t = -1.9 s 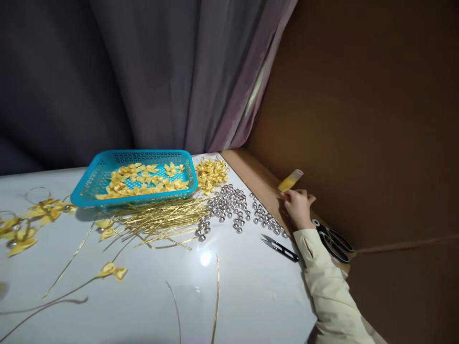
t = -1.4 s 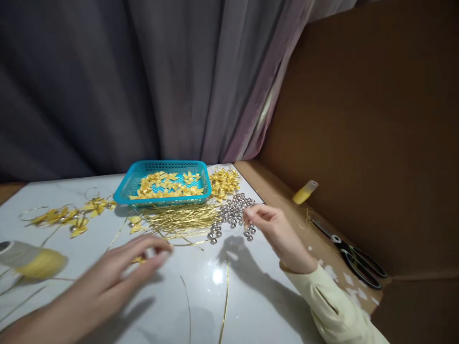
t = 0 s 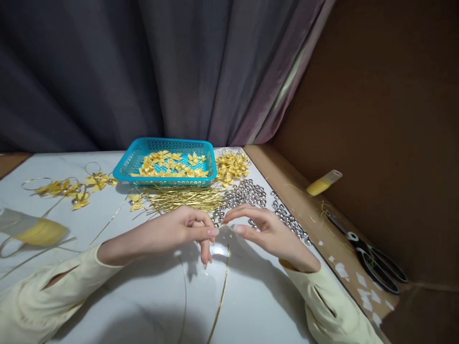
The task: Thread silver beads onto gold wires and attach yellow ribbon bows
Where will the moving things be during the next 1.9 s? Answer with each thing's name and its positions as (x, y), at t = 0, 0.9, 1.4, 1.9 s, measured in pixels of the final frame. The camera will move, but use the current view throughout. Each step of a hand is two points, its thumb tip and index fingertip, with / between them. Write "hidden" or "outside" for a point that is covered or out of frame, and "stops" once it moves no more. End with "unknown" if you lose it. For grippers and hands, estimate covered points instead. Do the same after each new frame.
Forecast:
long sewing needle: (221, 226) (181, 237) (156, 244) hidden
left hand: (222, 234)/(215, 247) (207, 215)/(199, 225) (151, 250)/(139, 275) (104, 335)/(113, 335)
right hand: (231, 225)/(223, 228) (259, 197)/(254, 205) unknown

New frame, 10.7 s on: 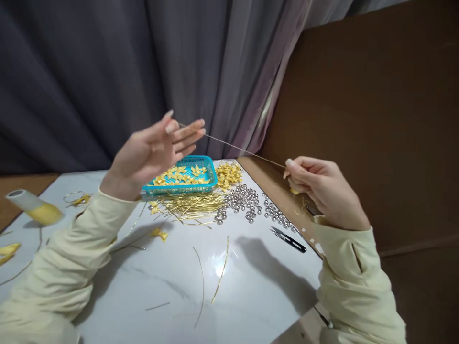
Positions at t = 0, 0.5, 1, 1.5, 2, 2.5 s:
strand of yellow thread: (233, 146) (68, 109) (24, 111) (76, 81) (135, 88) (142, 110)
right hand: (286, 162)/(289, 178) (158, 206)/(164, 206) unknown

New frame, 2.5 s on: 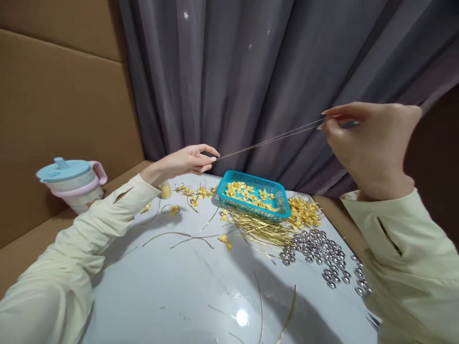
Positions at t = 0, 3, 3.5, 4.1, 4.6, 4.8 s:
strand of yellow thread: (269, 141) hidden (374, 267) (352, 256) (387, 304) (378, 314)
left hand: (216, 161)/(219, 159) (188, 233)/(185, 241) unknown

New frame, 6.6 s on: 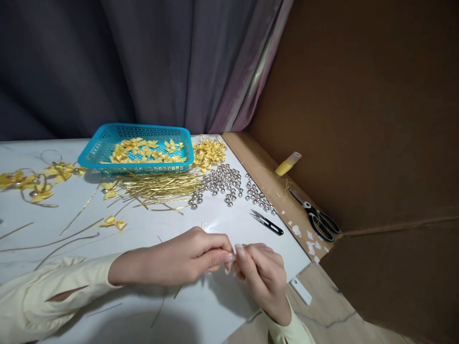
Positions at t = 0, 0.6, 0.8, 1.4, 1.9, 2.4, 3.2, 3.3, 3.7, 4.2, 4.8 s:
long sewing needle: (104, 310) hidden hidden hidden (99, 326) outside hidden hidden hidden hidden outside
strand of yellow thread: (235, 252) (226, 240) (224, 233) (230, 232) (190, 265) (164, 282) (142, 305) (141, 305) (143, 304) (146, 306) outside
left hand: (231, 257)/(226, 274) (228, 240)/(221, 258) (224, 240)/(220, 258) (117, 313)/(140, 285) outside/(85, 323) outside outside outside outside outside outside
right hand: (238, 249)/(236, 283) (230, 247)/(217, 226) (229, 240)/(219, 225) (245, 232)/(245, 228) (203, 263)/(208, 244) (175, 288)/(186, 267) (151, 307)/(167, 284) (150, 307)/(166, 284) (152, 307)/(167, 284) (157, 309)/(170, 287) outside/(137, 333)

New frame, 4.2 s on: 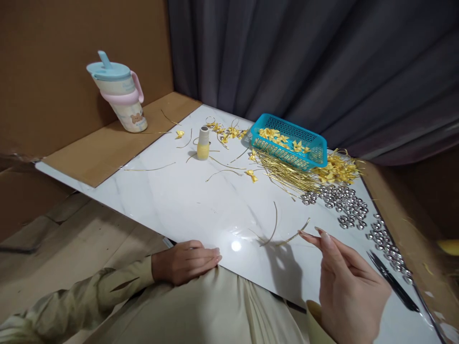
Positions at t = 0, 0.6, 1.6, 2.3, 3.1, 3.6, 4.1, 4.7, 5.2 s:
long sewing needle: hidden (225, 230) (292, 199) (292, 199) (288, 200) stops
strand of yellow thread: (298, 232) (279, 240) (298, 200) (296, 200) stops
left hand: (200, 264)/(221, 262) (216, 232)/(222, 237) (294, 199)/(289, 204) (293, 200)/(289, 203) (292, 203)/(283, 205) (291, 203)/(283, 205) stops
right hand: (320, 238)/(322, 235) (292, 237)/(290, 240) (301, 203)/(303, 209) (296, 204)/(303, 210) (293, 201)/(297, 207) stops

